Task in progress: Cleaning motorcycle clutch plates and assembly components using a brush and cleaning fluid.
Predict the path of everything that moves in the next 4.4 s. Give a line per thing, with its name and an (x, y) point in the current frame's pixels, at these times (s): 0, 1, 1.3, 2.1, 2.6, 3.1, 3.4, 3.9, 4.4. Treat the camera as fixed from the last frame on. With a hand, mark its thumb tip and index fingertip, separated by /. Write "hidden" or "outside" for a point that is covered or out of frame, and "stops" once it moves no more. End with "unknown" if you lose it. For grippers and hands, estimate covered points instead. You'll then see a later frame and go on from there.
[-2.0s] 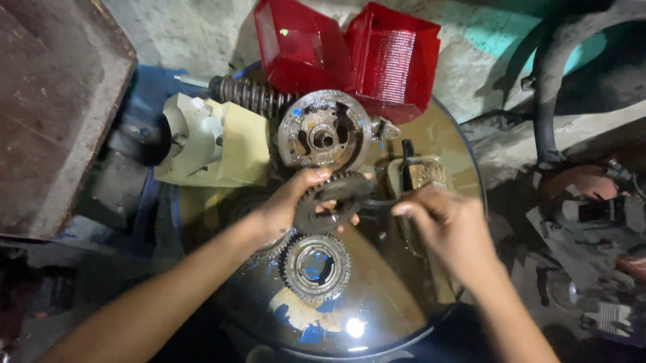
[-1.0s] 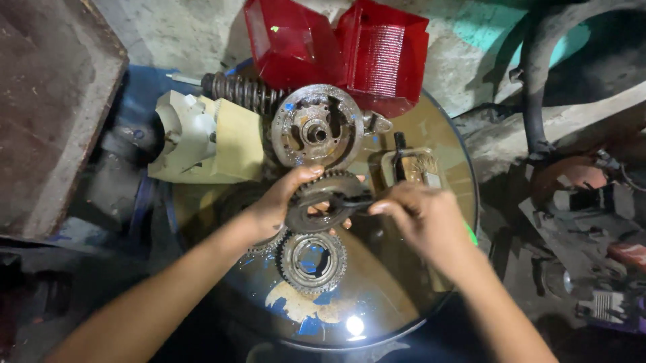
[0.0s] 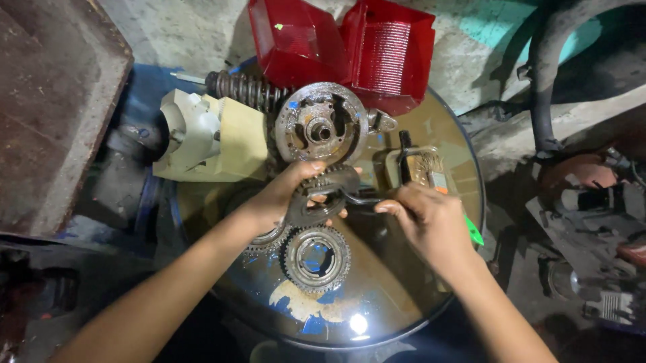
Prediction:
dark metal toothed gear: (322, 198) (334, 203) (330, 200) (334, 210) (323, 200) (313, 193) (315, 194) (324, 196) (336, 193)
black-handled wire brush: (360, 201) (368, 205) (373, 199) (367, 208) (380, 189) (358, 186) (373, 180) (354, 197) (373, 192)
left hand: (329, 161)/(353, 179) (341, 172)/(362, 184) (334, 167)/(358, 173) (340, 177)/(360, 193) (327, 163)/(345, 181) (313, 156)/(342, 179) (315, 159)/(334, 177) (325, 162)/(341, 182) (343, 168)/(357, 183)
right hand: (378, 206)/(389, 207) (385, 208)/(390, 209) (388, 202)/(396, 205) (379, 205)/(387, 209) (399, 189)/(404, 194) (374, 187)/(382, 194) (390, 178)/(398, 183) (370, 198)/(381, 197) (386, 192)/(398, 191)

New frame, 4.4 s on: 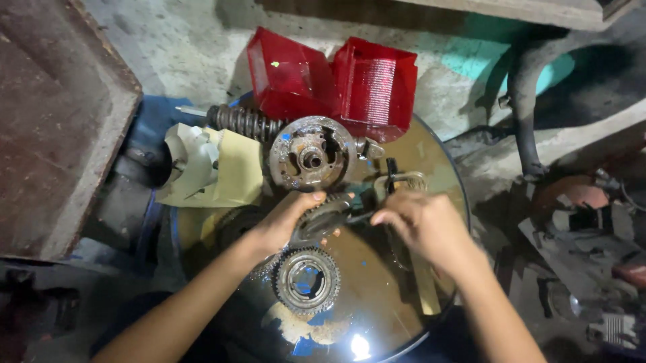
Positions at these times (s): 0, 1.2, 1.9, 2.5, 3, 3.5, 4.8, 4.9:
dark metal toothed gear: (322, 219) (312, 221) (303, 215) (309, 220) (312, 234) (317, 235) (312, 234) (313, 231)
black-handled wire brush: (356, 218) (364, 212) (382, 201) (374, 202) (350, 225) (348, 241) (332, 251) (346, 241)
left hand: (327, 197)/(343, 209) (320, 195)/(335, 212) (293, 181)/(331, 197) (291, 188)/(338, 200) (316, 204)/(337, 219) (330, 214)/(342, 231) (326, 212)/(353, 212) (319, 207)/(338, 222)
right hand: (368, 219)/(380, 217) (379, 212)/(389, 208) (402, 205)/(411, 214) (398, 209)/(406, 220) (366, 225)/(372, 233) (367, 236)/(379, 230) (349, 258)/(358, 244) (366, 238)/(386, 239)

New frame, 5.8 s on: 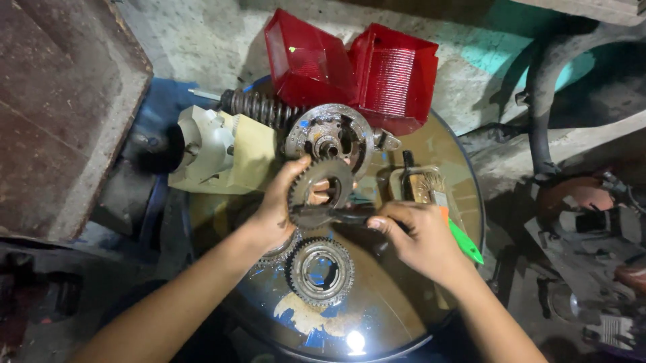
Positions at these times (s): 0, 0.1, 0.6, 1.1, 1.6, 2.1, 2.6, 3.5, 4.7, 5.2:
dark metal toothed gear: (320, 192) (316, 188) (313, 187) (319, 199) (316, 196) (315, 195) (319, 204) (326, 210) (331, 218) (325, 217)
black-handled wire brush: (349, 217) (350, 219) (349, 232) (354, 232) (372, 220) (360, 228) (365, 228) (379, 204) (362, 222) (382, 211)
left hand: (313, 157)/(328, 164) (310, 159)/(330, 159) (292, 154)/(337, 154) (301, 163)/(327, 169) (311, 171)/(339, 168) (309, 163)/(334, 171) (313, 172)/(346, 182) (321, 174)/(357, 190) (336, 191)/(362, 202) (330, 185)/(357, 201)
right hand: (368, 219)/(378, 231) (366, 221)/(377, 234) (363, 234)/(368, 240) (368, 231)/(373, 240) (391, 214)/(399, 224) (373, 228)/(381, 233) (378, 223)/(387, 229) (395, 209)/(401, 216) (377, 223)/(384, 226) (403, 210)/(410, 217)

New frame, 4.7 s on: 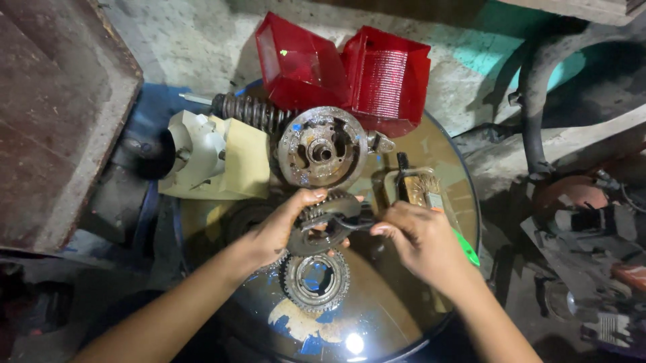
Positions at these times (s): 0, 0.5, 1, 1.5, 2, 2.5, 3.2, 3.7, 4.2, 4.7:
black-handled wire brush: (355, 226) (376, 214) (369, 220) (362, 225) (376, 212) (368, 209) (374, 203) (363, 218) (365, 221) (373, 217)
left hand: (329, 195)/(356, 206) (322, 189)/(350, 204) (332, 197)/(351, 208) (332, 197)/(343, 206) (328, 194)/(351, 208) (325, 186)/(350, 204) (324, 180)/(350, 195) (331, 189)/(350, 199) (334, 197)/(353, 210) (329, 200)/(348, 210)
right hand: (371, 227)/(378, 230) (397, 214)/(404, 220) (388, 216)/(393, 223) (380, 223)/(388, 226) (394, 209)/(402, 213) (385, 210)/(395, 213) (395, 206)/(400, 210) (384, 218)/(388, 223) (384, 221)/(390, 226) (392, 215)/(397, 220)

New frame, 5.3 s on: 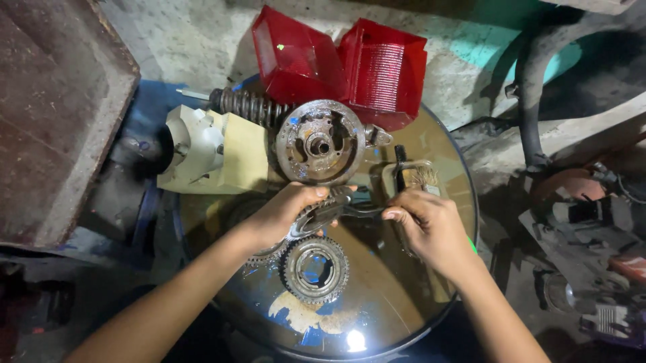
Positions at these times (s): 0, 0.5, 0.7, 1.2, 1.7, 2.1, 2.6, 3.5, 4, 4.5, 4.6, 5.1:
black-handled wire brush: (364, 213) (367, 209) (362, 213) (358, 216) (371, 200) (368, 202) (357, 210) (366, 197) (357, 211) (357, 210) (368, 202) (351, 220)
left hand: (333, 189)/(346, 211) (326, 188)/(343, 212) (330, 193)/(341, 212) (331, 195)/(343, 212) (330, 182)/(342, 207) (324, 181)/(339, 206) (326, 183)/(339, 211) (319, 183)/(338, 204) (327, 185)/(343, 208) (329, 185)/(343, 208) (329, 186)/(345, 206) (331, 191)/(344, 213)
right hand: (383, 209)/(389, 216) (386, 205)/(391, 210) (378, 211)/(388, 217) (373, 215)/(387, 219) (388, 200)/(397, 203) (388, 200)/(394, 206) (377, 208)/(389, 215) (387, 198)/(397, 200) (374, 212)/(387, 215) (373, 209)/(385, 211) (387, 200)/(397, 206) (366, 221)/(377, 220)

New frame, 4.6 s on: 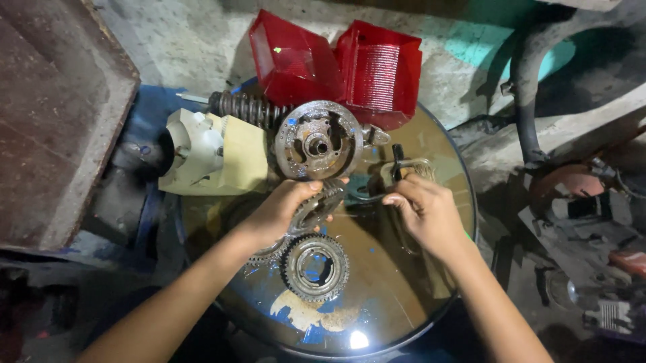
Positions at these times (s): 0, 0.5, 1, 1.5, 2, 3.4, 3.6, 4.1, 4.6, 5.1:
dark metal toothed gear: (318, 206) (321, 210) (320, 214) (319, 208) (319, 203) (329, 220) (330, 218) (326, 201) (296, 175) (300, 178)
black-handled wire brush: (365, 199) (349, 217) (358, 213) (370, 202) (356, 211) (369, 223) (352, 233) (347, 222) (338, 214) (344, 212)
left hand: (327, 183)/(343, 203) (329, 188)/(342, 210) (333, 189)/(344, 210) (327, 185)/(344, 202) (327, 180)/(340, 203) (341, 195)/(353, 214) (343, 193)/(354, 214) (332, 175)/(340, 190) (285, 152)/(302, 151) (295, 151)/(315, 146)
right hand: (384, 196)/(394, 202) (364, 217)/(375, 216) (375, 210)/(386, 207) (387, 199)/(393, 200) (371, 212)/(379, 212) (391, 219)/(399, 214) (370, 229)/(378, 223) (372, 225)/(378, 220) (357, 221)/(368, 236) (360, 219)/(366, 228)

